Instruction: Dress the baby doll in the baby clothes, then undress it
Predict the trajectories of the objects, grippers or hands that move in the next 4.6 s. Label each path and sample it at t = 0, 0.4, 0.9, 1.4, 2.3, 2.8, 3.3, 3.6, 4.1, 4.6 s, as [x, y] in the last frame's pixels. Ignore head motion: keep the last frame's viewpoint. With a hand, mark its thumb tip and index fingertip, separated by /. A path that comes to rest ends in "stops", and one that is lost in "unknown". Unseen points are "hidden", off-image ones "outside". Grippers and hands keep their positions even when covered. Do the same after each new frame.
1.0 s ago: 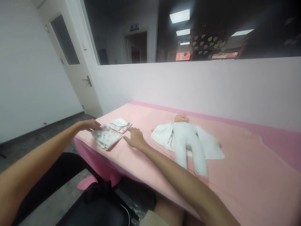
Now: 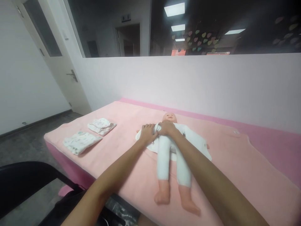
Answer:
baby doll: [172, 141] [172, 142] [176, 142] [184, 143] [177, 140] [174, 141] [171, 140] [167, 139] [171, 140] [170, 139]
green-patterned white baby shirt: [155, 139] [154, 141] [157, 140] [163, 140] [193, 148] [194, 149] [190, 146] [186, 145] [193, 149] [193, 149]
left hand: [158, 132]/[156, 126] [157, 129]/[157, 127] [152, 125]/[153, 129] [153, 126]/[154, 129] [181, 135]/[183, 127] [187, 133]/[186, 131] [183, 131]/[182, 124] [175, 126]/[175, 120] [181, 129]/[182, 122] [154, 130]/[152, 126]
right hand: [158, 132]/[159, 127] [159, 131]/[160, 127] [163, 129]/[165, 122] [174, 125]/[175, 120] [186, 137]/[186, 130] [192, 137]/[189, 131] [197, 138]/[190, 132] [197, 139]/[191, 134] [194, 131]/[195, 124] [188, 136]/[193, 136]

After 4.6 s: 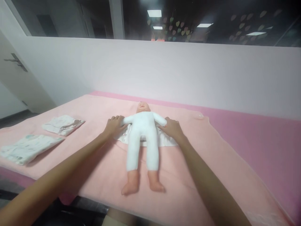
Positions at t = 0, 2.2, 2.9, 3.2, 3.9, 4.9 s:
baby doll: [143, 131] [264, 157] stops
green-patterned white baby shirt: [162, 138] [148, 134] [142, 149] [141, 173] [146, 169] [146, 161]
left hand: [127, 124]/[125, 120] [124, 145]/[125, 141] [97, 161]/[105, 161] [86, 192]/[91, 181] [129, 189]/[127, 188] [114, 132]/[111, 136]

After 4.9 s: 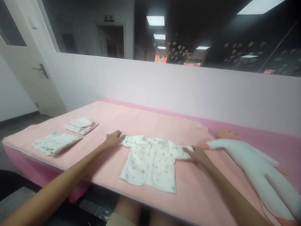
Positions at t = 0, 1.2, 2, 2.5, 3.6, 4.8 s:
left hand: [125, 134]/[122, 137] [146, 138]/[148, 138] [137, 165]/[142, 154] [135, 171]/[142, 155] [163, 141]/[161, 141] [163, 143]/[166, 140]
right hand: [183, 147]/[188, 152] [150, 144]/[153, 144] [150, 173]/[149, 168] [150, 177]/[147, 179] [188, 147]/[188, 145] [187, 148]/[187, 150]

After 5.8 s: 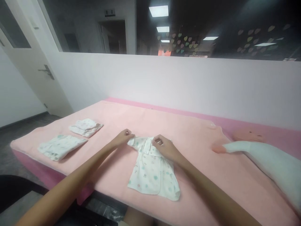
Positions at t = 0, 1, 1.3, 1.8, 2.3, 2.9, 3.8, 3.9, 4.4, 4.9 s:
green-patterned white baby shirt: [152, 168] [155, 168] [154, 166] [160, 168] [164, 167] [161, 166] [162, 168] [161, 168] [154, 167] [160, 173]
left hand: [137, 135]/[132, 136] [146, 142]/[142, 138] [130, 138]/[128, 137] [141, 144]/[143, 140] [182, 164]/[180, 147] [169, 150]/[162, 148] [180, 163]/[185, 152] [175, 159]/[181, 152] [131, 138]/[128, 137] [160, 133]/[156, 137]
right hand: [152, 141]/[153, 143] [150, 141]/[149, 141] [148, 154]/[150, 151] [194, 141]/[197, 144] [206, 152]/[209, 160] [204, 158]/[207, 162] [195, 146]/[197, 148] [185, 143]/[188, 144] [153, 158]/[153, 153] [156, 143]/[160, 140]

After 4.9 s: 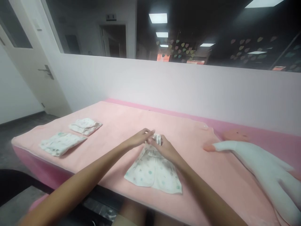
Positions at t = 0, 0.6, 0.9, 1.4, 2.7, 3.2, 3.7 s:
green-patterned white baby shirt: [153, 168] [159, 166] [159, 165] [147, 163] [148, 157] [150, 141] [150, 143]
left hand: [154, 131]/[151, 136] [154, 148]/[157, 145] [157, 150]/[158, 153] [155, 138]/[149, 144] [144, 161]/[153, 149] [152, 140]/[151, 142] [150, 142]/[146, 142]
right hand: [151, 141]/[154, 139] [165, 148]/[172, 146] [164, 150]/[171, 155] [150, 144]/[149, 144] [153, 156]/[150, 153] [153, 141]/[152, 141] [152, 143]/[155, 146]

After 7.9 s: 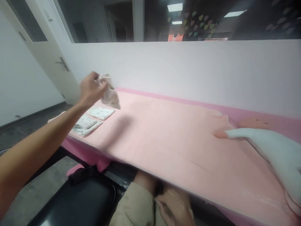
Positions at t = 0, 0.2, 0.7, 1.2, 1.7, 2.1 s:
pink-patterned white baby shirt: [108, 92] [155, 123] [171, 181] [170, 155] [175, 206] [168, 167]
left hand: [103, 83]/[100, 83] [146, 102]/[143, 105] [181, 138]/[169, 149] [184, 130]/[168, 143] [193, 225]/[185, 180] [156, 132]/[161, 132]
right hand: [163, 201]/[158, 204] [182, 185]/[183, 181] [193, 171]/[192, 158] [170, 182]/[182, 179] [168, 215]/[170, 196] [199, 150]/[201, 148]

